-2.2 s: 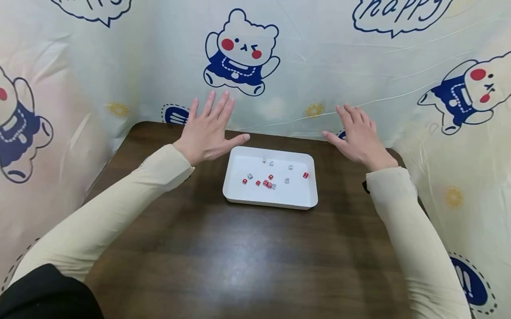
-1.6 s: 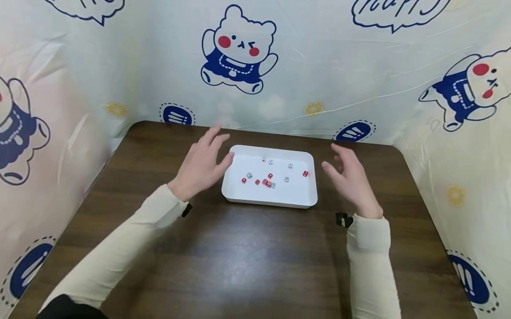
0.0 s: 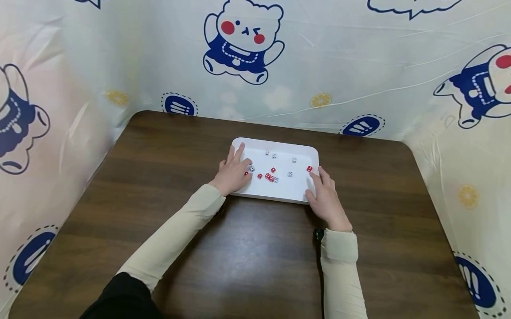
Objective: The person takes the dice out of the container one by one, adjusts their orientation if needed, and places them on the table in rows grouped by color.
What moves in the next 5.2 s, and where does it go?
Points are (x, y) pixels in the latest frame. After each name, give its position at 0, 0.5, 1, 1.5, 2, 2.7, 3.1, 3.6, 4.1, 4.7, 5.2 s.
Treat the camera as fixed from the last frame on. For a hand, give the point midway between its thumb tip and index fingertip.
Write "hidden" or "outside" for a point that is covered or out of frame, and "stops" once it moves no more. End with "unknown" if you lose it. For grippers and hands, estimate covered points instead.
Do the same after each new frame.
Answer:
white die: (252, 168) (251, 170) (251, 170) (252, 169) (252, 168) (243, 180) (239, 189) (232, 198) (231, 203) stops
left hand: (244, 168) (245, 170) (245, 172) (245, 171) (245, 170) (236, 183) (230, 191) (222, 201) (222, 206) stops

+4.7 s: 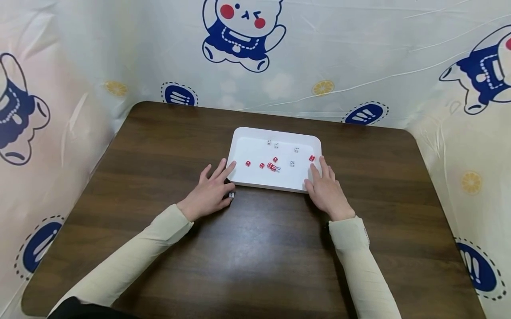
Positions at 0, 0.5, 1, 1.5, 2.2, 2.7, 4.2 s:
left hand: (222, 197) (224, 196) (226, 197) (252, 180) (271, 167) (272, 170) (266, 169)

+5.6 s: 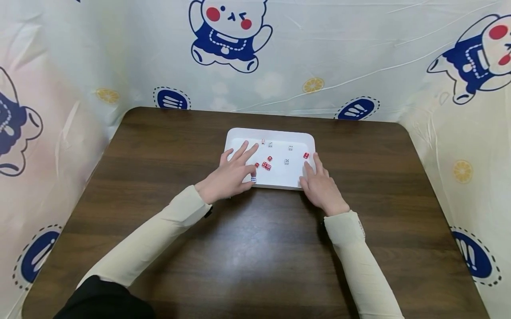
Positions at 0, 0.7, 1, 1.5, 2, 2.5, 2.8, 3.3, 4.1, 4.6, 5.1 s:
white die: (253, 179) (247, 189) (245, 192) stops
left hand: (245, 182) (238, 192) (236, 195) stops

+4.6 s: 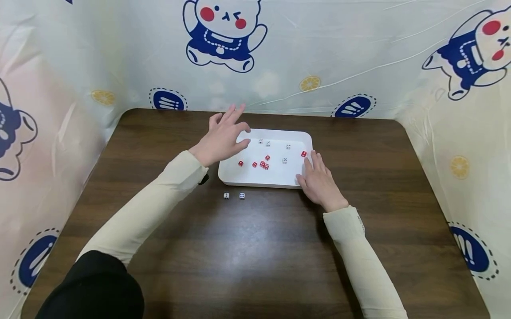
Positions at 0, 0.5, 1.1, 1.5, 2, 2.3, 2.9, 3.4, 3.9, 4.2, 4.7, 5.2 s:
white die: (260, 141) (260, 141) (260, 141) (260, 141) (261, 142) (260, 142) (259, 143) (258, 143) (256, 144) (255, 144) (255, 148) (254, 153)
left hand: (242, 137) (248, 134) (254, 140) (255, 142) (254, 145) (252, 146) (251, 147) (251, 147) (248, 147) (248, 150) (247, 152) (246, 156)

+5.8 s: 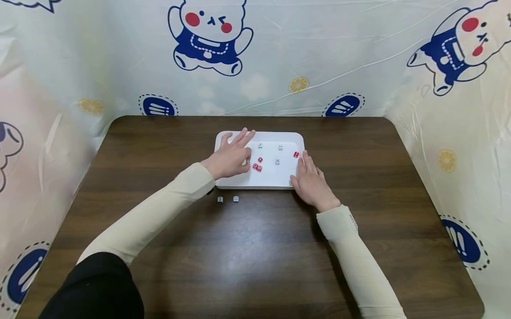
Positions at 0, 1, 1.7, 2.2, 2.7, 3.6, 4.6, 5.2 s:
white die: (248, 161) (252, 182) (254, 191) (254, 194) (254, 198) hidden hidden (254, 198)
left hand: (239, 165) (244, 184) (244, 192) (244, 196) (245, 197) unknown

